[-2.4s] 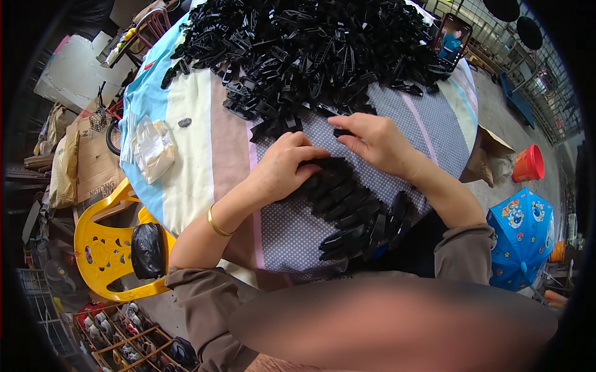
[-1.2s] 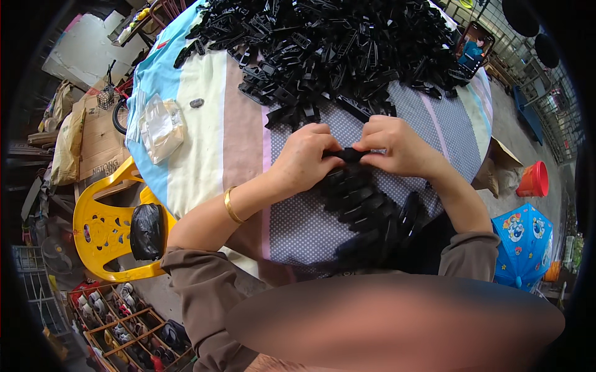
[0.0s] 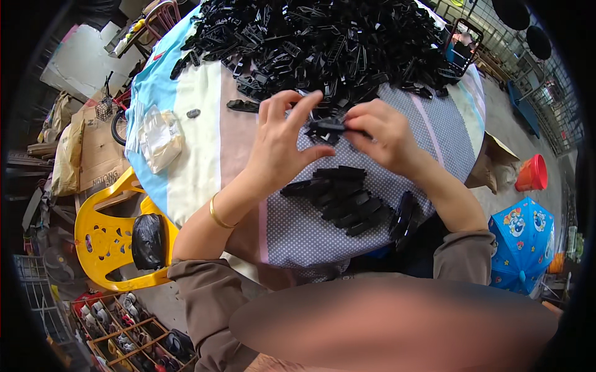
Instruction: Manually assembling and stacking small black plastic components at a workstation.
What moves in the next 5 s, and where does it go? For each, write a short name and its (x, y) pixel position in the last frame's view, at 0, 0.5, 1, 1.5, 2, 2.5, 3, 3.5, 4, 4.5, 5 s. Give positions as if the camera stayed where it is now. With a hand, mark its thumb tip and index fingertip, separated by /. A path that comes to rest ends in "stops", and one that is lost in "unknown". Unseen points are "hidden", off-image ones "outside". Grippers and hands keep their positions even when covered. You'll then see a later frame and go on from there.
black plastic buckle body: (328, 126) (318, 154) (336, 158) (328, 153) (325, 157) (323, 153) (336, 157) (352, 172) stops
black plastic buckle body: (244, 107) (244, 107) (244, 107) (244, 107) (244, 107) (244, 107) (244, 107) (250, 116) (327, 148) (330, 150) (339, 163)
small black plastic clip: hidden hidden hidden (359, 121) (344, 153) (346, 151) hidden hidden hidden hidden hidden
small black plastic clip: hidden (326, 126) (340, 132) (340, 132) (340, 132) (340, 132) (340, 132) (339, 150) (346, 146) hidden hidden
left hand: (321, 142)/(310, 89) (304, 165)/(307, 149) (322, 172)/(327, 155) (322, 165)/(324, 143) (325, 166)/(327, 151) (322, 164)/(319, 151) (327, 167)/(326, 155) (243, 123)/(242, 113) (318, 156)/(316, 141) (315, 156)/(312, 143) (278, 100)/(269, 85)
right hand: (351, 132)/(354, 120) (335, 143)/(331, 136) (364, 128)/(361, 113) (364, 132)/(362, 116) (346, 153)/(342, 142) (356, 156)/(352, 141) (350, 161)/(347, 151) (347, 154)/(338, 139) (343, 150)/(338, 137) (345, 148)/(344, 135) (345, 125)/(340, 108)

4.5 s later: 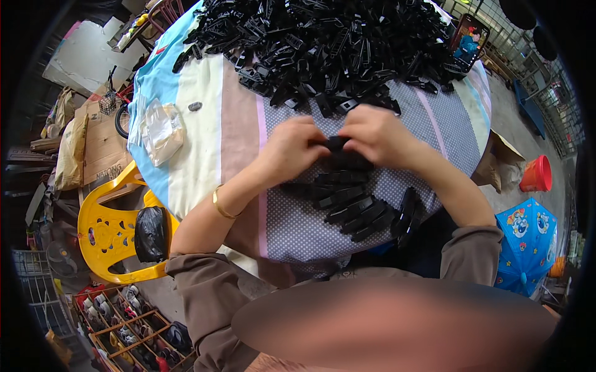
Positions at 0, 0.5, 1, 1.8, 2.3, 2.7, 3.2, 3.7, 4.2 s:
black plastic buckle body: (331, 144) (339, 157) stops
black plastic buckle body: hidden hidden (307, 119) (325, 134) (326, 135) (331, 139) (347, 168) stops
black plastic buckle body: hidden hidden hidden hidden hidden hidden (260, 87) (271, 108) (282, 127)
left hand: (317, 150)/(314, 137) (281, 94)/(272, 79) (302, 129)/(307, 112) (319, 140)/(317, 127) (319, 143)/(318, 129) (327, 146)/(324, 134) (259, 93)/(257, 78) (269, 113)/(261, 95) (271, 132)/(280, 112)
right hand: (348, 143)/(347, 130) (348, 119)/(343, 102) (362, 126)/(366, 116) (355, 138)/(349, 124) (352, 137)/(344, 123) (350, 143)/(345, 130) (350, 123)/(344, 111) (351, 138)/(340, 125) (345, 146)/(333, 130)

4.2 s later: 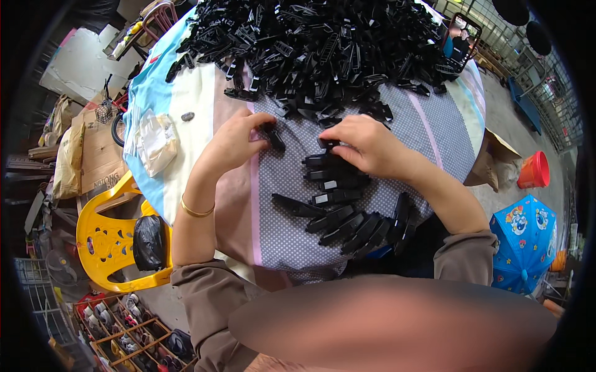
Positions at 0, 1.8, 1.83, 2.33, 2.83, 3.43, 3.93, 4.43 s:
black plastic buckle body: (271, 136) (346, 191) stops
black plastic buckle body: hidden hidden hidden (307, 136) (316, 140) (349, 166) (358, 178) (358, 178)
small black plastic clip: hidden (330, 143) (329, 145) (340, 136) (337, 135) hidden hidden hidden
small black plastic clip: hidden hidden hidden hidden hidden (380, 135) (351, 132) (351, 127)
left hand: (262, 141)/(270, 120) (263, 134)/(258, 116) (266, 134)/(263, 119) (295, 143)/(295, 128) (312, 148)/(310, 134) (334, 174)/(340, 161) (325, 88)/(300, 88) (307, 140)/(306, 132)
right hand: (336, 152)/(322, 137) (333, 149)/(324, 134) (334, 151)/(325, 136) (347, 150)/(342, 135) (347, 140)/(343, 130) (379, 146)/(371, 124) (348, 141)/(337, 125) (348, 137)/(346, 121)

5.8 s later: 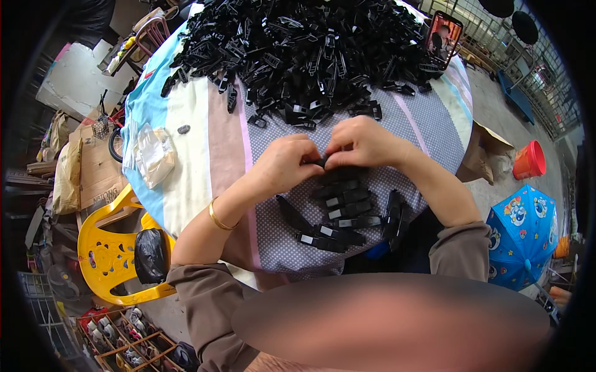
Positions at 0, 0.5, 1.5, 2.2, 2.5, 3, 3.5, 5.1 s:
black plastic buckle body: (320, 163) (336, 171) (331, 174) stops
black plastic buckle body: hidden hidden (318, 140) (315, 152) (317, 154) (309, 153) (335, 160) (335, 172)
small black plastic clip: hidden hidden hidden (334, 131) (337, 134) (332, 148) hidden hidden
left hand: (315, 168)/(310, 158) (327, 177)/(338, 161) (325, 154)/(318, 117) (309, 161)/(308, 147) (310, 161)/(310, 148) (302, 161)/(300, 149) (320, 169)/(317, 159) (318, 160)/(316, 141)
right hand: (332, 156)/(331, 146) (352, 104)/(351, 89) (326, 135)/(322, 126) (347, 134)/(339, 123) (344, 139)/(334, 127) (341, 153)/(333, 142) (332, 137)/(327, 127) (359, 132)/(351, 116)

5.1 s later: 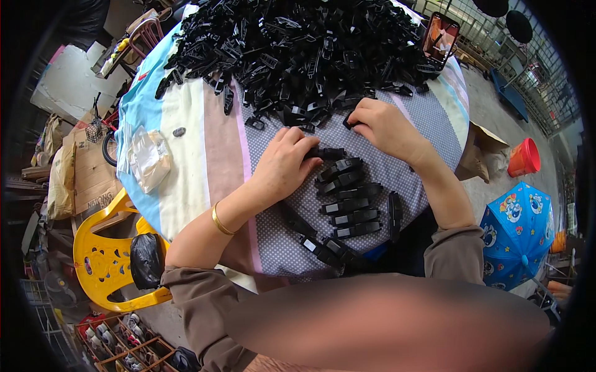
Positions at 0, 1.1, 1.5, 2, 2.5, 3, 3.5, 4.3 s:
black plastic buckle body: (325, 153) (322, 154) (336, 161) (347, 194) stops
black plastic buckle body: hidden (354, 101) (358, 100) (319, 149) (319, 149) (319, 147) (314, 147) (346, 181)
small black plastic clip: (351, 122) (337, 151) hidden hidden hidden hidden hidden hidden
small black plastic clip: hidden hidden (347, 116) (344, 117) (342, 119) (333, 141) (337, 139) hidden
left hand: (317, 162)/(314, 142) (319, 164)/(314, 155) (322, 170)/(320, 158) (312, 157)/(312, 141) (312, 155)/(312, 143) (312, 155)/(311, 143) (306, 154)/(305, 142) (327, 188)/(337, 171)
right hand: (357, 133)/(349, 117) (341, 156)/(336, 146) (369, 102)/(368, 94) (336, 149)/(334, 134) (346, 125)/(344, 108) (334, 138)/(324, 133) (343, 142)/(338, 132) (363, 88)/(368, 83)

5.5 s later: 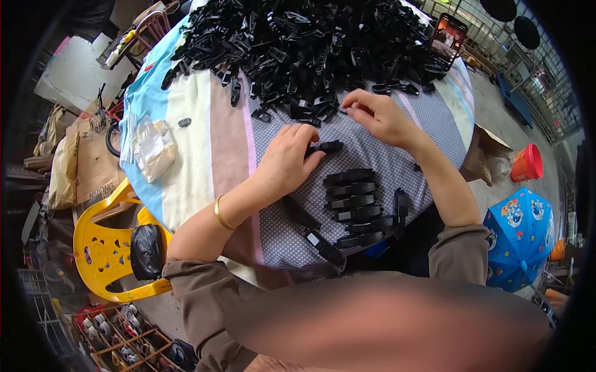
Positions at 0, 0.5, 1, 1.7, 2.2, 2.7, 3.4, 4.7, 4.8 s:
black plastic buckle body: (323, 148) (309, 142) (321, 141) (341, 158) (347, 163) stops
black plastic buckle body: hidden hidden hidden hidden (346, 87) (332, 100) (327, 143) stops
small black plastic clip: (345, 110) (353, 138) (343, 132) hidden hidden hidden hidden hidden hidden
small black plastic clip: hidden hidden hidden hidden hidden hidden (331, 111) (361, 115) (361, 114)
left hand: (319, 153)/(314, 138) (316, 145)/(316, 132) (316, 148)/(311, 135) (331, 164)/(331, 152) (333, 166)/(330, 156) (313, 129)/(309, 97) (319, 150)/(320, 137) (361, 237)/(381, 237) (364, 249)/(388, 243)
right hand: (351, 113)/(343, 106) (349, 148)/(344, 133) (339, 141)/(337, 126) (336, 116)/(332, 105) (342, 103)/(340, 75) (352, 110)/(332, 91) (338, 114)/(334, 106) (371, 122)/(356, 112) (367, 123)/(356, 109)

